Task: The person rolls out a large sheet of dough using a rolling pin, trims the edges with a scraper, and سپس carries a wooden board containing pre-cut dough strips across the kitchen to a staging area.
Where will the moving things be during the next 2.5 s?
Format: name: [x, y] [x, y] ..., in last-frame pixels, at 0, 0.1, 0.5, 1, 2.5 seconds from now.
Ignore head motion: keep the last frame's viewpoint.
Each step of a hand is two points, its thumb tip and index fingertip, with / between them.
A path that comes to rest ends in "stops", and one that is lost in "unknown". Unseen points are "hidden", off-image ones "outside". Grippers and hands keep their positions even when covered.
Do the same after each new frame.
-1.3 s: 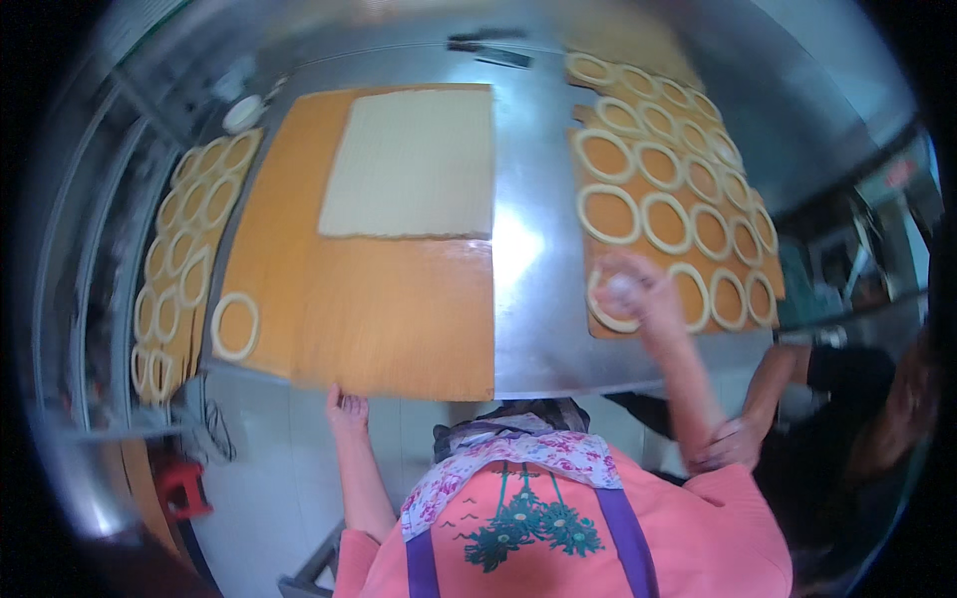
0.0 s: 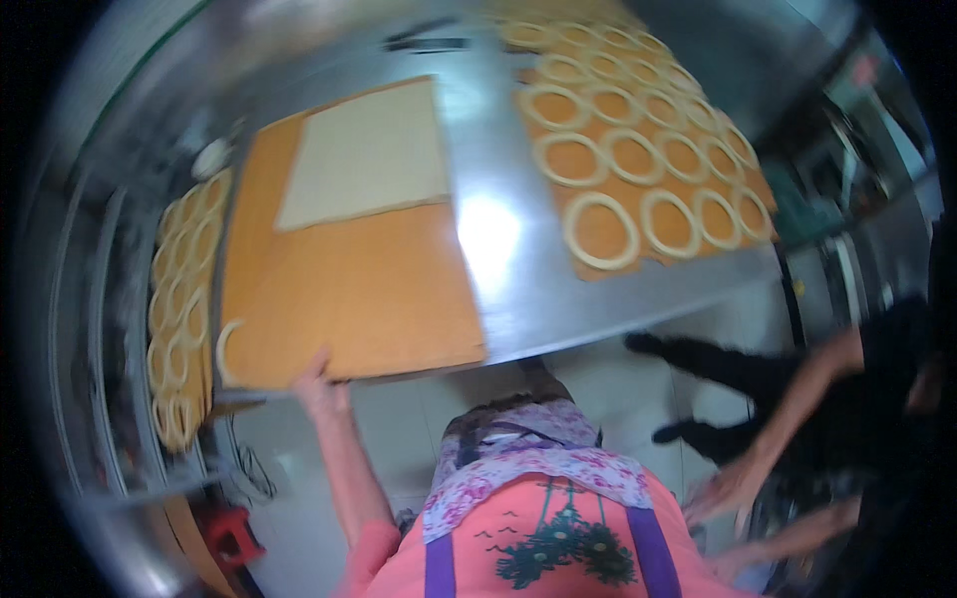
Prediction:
wooden board with dough strips: [366, 224] [367, 227] [351, 221] [406, 237] [411, 234]
left hand: [317, 355]/[307, 346] [338, 352]/[321, 344] [405, 364]/[410, 356] [397, 381]/[397, 372] [421, 364]/[408, 360]
right hand: [759, 454]/[754, 455] [792, 425]/[788, 425] [819, 377]/[819, 377] [826, 366]/[826, 365] [591, 258]/[591, 266]

